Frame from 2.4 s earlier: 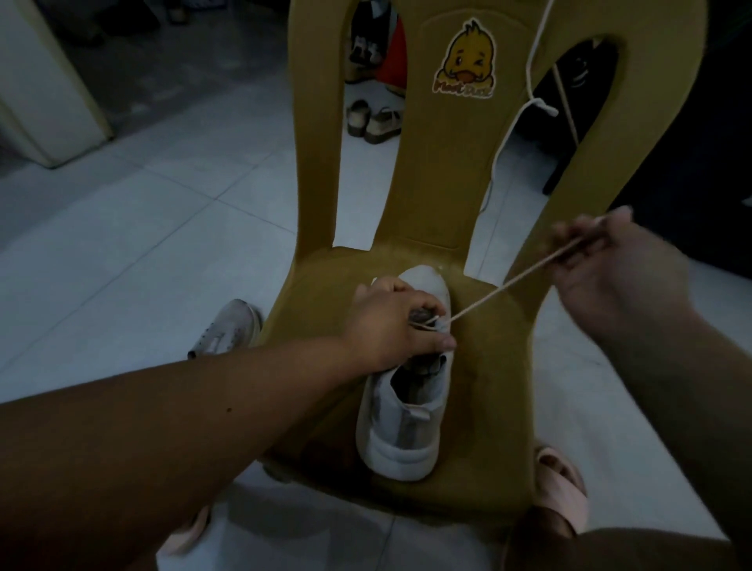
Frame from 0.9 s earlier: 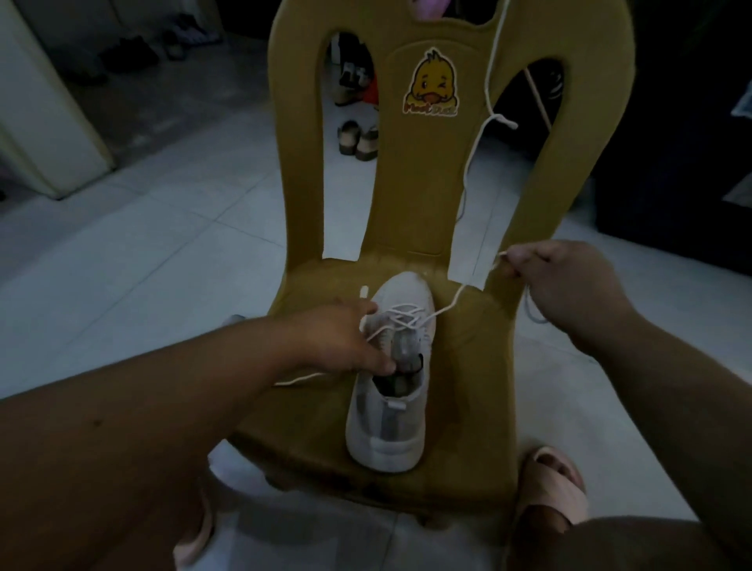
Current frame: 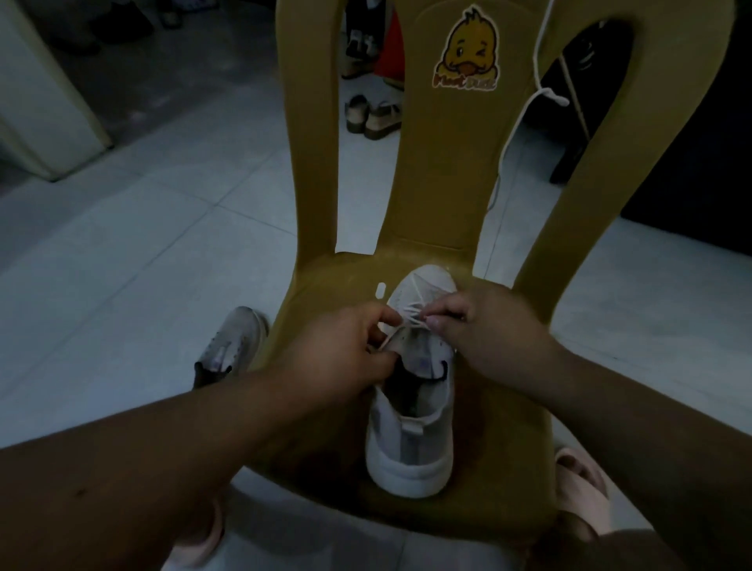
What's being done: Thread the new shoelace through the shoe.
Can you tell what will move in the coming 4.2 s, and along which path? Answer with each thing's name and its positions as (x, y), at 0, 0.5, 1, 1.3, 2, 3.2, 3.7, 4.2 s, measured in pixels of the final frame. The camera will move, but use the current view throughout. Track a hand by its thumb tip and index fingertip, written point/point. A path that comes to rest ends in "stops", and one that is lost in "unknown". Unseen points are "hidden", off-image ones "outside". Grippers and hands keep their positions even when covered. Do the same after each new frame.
white shoelace: (414, 312) (400, 307) (410, 309) (413, 315) (405, 315) (399, 319) (420, 334) (418, 338)
left hand: (399, 352)/(412, 320) (382, 336)/(392, 331) (414, 332)/(407, 337) (400, 353)/(397, 357) (405, 348)/(405, 344) (378, 242)/(397, 258) (411, 332)/(414, 324) (406, 339)/(402, 337)
right hand: (425, 309)/(410, 308) (394, 334)/(386, 338) (413, 331)/(393, 331) (412, 336)/(396, 336) (405, 332)/(396, 327) (381, 350)/(401, 325) (394, 358)/(398, 317) (388, 363)/(395, 323)

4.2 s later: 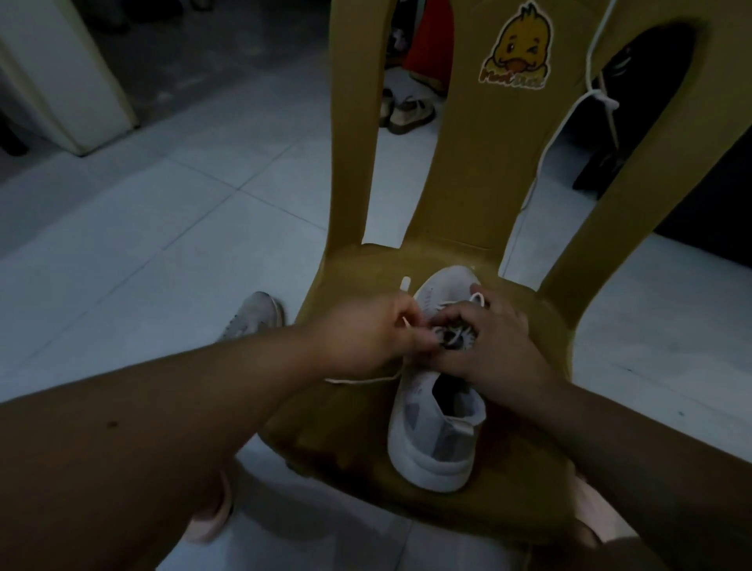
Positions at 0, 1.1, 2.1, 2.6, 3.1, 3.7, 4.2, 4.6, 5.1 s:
light grey sneaker: (437, 379) (439, 379) (442, 359) (438, 360) (445, 363) (453, 370) stops
white shoelace: (447, 332) (405, 359) (450, 297) (405, 320) (473, 313) (487, 316) (493, 308) (472, 313) (466, 310)
left hand: (436, 333)/(431, 331) (370, 327)/(354, 347) (274, 147)/(295, 172) (417, 238)/(430, 258) (462, 318)/(471, 305) (488, 310)/(487, 322) (499, 330)/(496, 345) (470, 321)/(471, 320) (476, 328)/(475, 336)
right hand: (414, 355)/(423, 317) (435, 319)/(409, 317) (475, 291)/(477, 307) (433, 290)/(424, 273) (467, 360)/(468, 329) (482, 340)/(485, 354) (492, 346)/(471, 343) (491, 347)/(473, 348) (488, 351)/(472, 349)

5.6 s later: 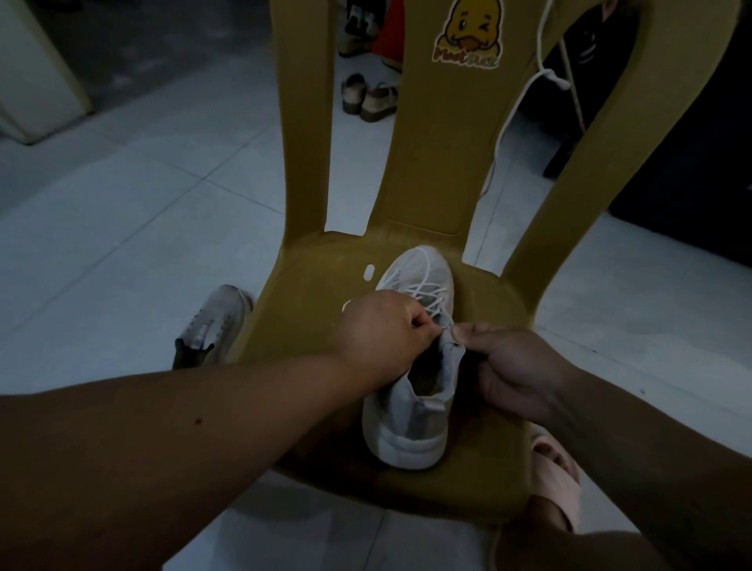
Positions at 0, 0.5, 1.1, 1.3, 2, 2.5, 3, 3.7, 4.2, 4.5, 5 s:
light grey sneaker: (416, 359) (417, 364) (416, 359) (416, 359) (420, 366) (417, 365) (417, 364) (414, 356) (414, 364) (383, 363) (381, 361)
white shoelace: (428, 297) (433, 291) (429, 292) (428, 292) (466, 298) (452, 328) (492, 293) (419, 305) (410, 336) (380, 341) (380, 344)
left hand: (439, 319)/(434, 332) (436, 314)/(428, 329) (436, 318)/(439, 331) (440, 318)/(442, 332) (472, 337)/(461, 318) (468, 344)/(462, 303) (466, 349)/(459, 305) (400, 329)/(385, 335) (414, 355)/(404, 293) (380, 402)/(380, 299) (388, 398)/(363, 307)
right hand: (446, 335)/(431, 334) (455, 321)/(439, 326) (445, 332)/(430, 336) (446, 333)/(431, 333) (538, 224)/(521, 234) (446, 322)/(447, 338) (661, 194)/(667, 210) (432, 332)/(426, 299) (431, 302)/(408, 304) (401, 280)/(385, 277) (403, 316)/(414, 319)

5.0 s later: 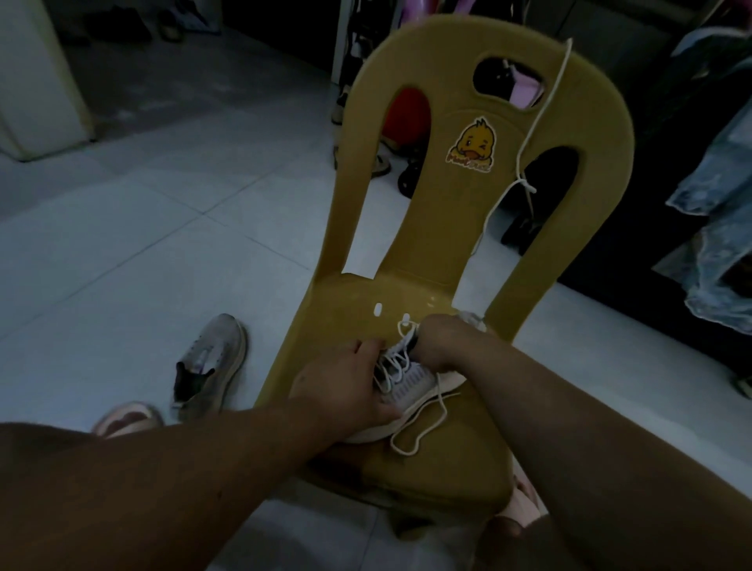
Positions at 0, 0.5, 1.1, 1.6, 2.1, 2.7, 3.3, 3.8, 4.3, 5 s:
light grey sneaker: (397, 379) (398, 370) (423, 357) (424, 377) (425, 381) (422, 380) (423, 365) (418, 362) (404, 331) (398, 335)
white shoelace: (397, 365) (400, 355) (419, 352) (427, 367) (425, 372) (426, 367) (425, 361) (426, 361) (411, 321) (420, 338)
left hand: (407, 407)/(384, 334) (413, 400)/(384, 340) (430, 456)/(398, 354) (418, 395)/(410, 349) (409, 387)/(408, 352) (416, 332)/(440, 324) (425, 334)/(416, 342) (418, 351)/(412, 348) (401, 300)/(405, 302) (412, 316)/(416, 322)
right hand: (415, 344)/(421, 348) (416, 314)/(417, 326) (412, 304)/(409, 312) (423, 337)/(426, 342) (426, 344)/(424, 347) (430, 322)/(446, 338) (442, 364)/(428, 350) (399, 425)/(439, 335) (436, 388)/(437, 352) (403, 389)/(433, 313)

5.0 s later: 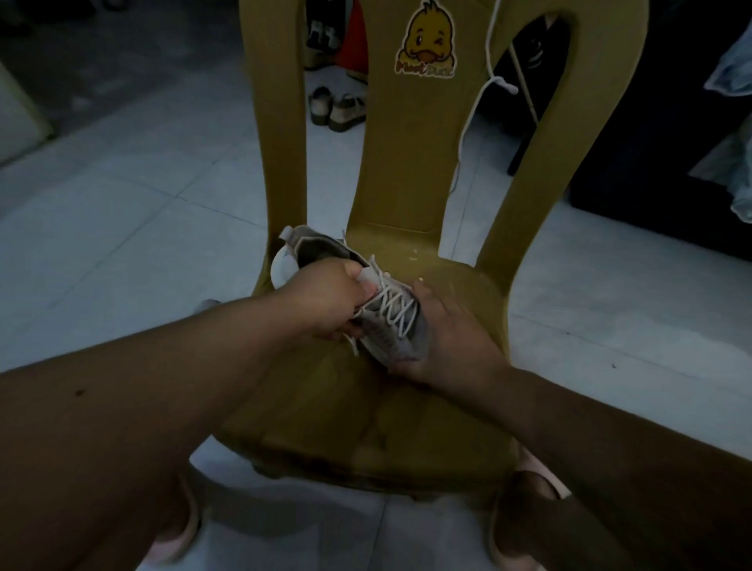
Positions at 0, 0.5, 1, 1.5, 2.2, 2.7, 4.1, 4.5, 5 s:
light grey sneaker: (364, 301) (367, 310) (373, 321) (374, 321) (373, 325) stops
white shoelace: (391, 301) (392, 315) (391, 312) (390, 314) (381, 316) (387, 313) (387, 311) (388, 320) (389, 322)
left hand: (375, 278)/(384, 283) (390, 294)/(386, 295) (389, 321)/(381, 289) (377, 330)/(373, 289) (381, 334)/(371, 301) (376, 333)/(371, 301) (374, 277)/(377, 304) (381, 283)/(382, 312) (377, 293)/(372, 318)
right hand: (377, 363)/(407, 269) (379, 378)/(399, 283) (409, 341)/(404, 333) (417, 330)/(421, 331) (400, 333)/(397, 333) (415, 302)/(417, 303) (394, 342)/(399, 344) (387, 310)/(382, 306) (397, 321)/(400, 318)

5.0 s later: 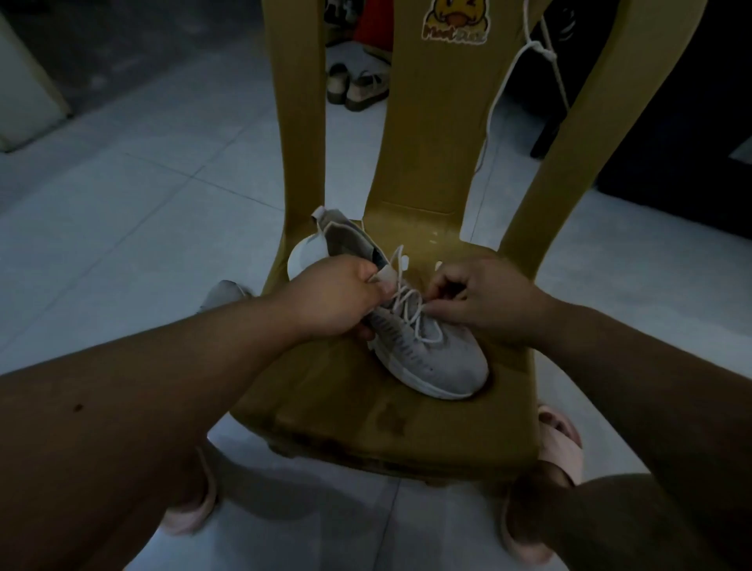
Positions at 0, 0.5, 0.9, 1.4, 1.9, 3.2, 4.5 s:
light grey sneaker: (392, 311) (393, 310) (394, 310) (393, 309) (389, 313) (392, 315) (384, 297)
white shoelace: (409, 306) (408, 303) (408, 303) (408, 302) (397, 296) (397, 312) (398, 277)
left hand: (398, 275)/(392, 301) (398, 280)/(396, 303) (399, 278)/(393, 304) (400, 268)/(393, 299) (395, 265)/(391, 297) (390, 278)/(383, 294) (397, 259)/(399, 277)
right hand: (417, 305)/(420, 301) (413, 290)/(413, 294) (410, 296)/(402, 285) (407, 286)/(410, 290) (397, 303)/(402, 314) (402, 295)/(394, 298) (396, 291)/(402, 306)

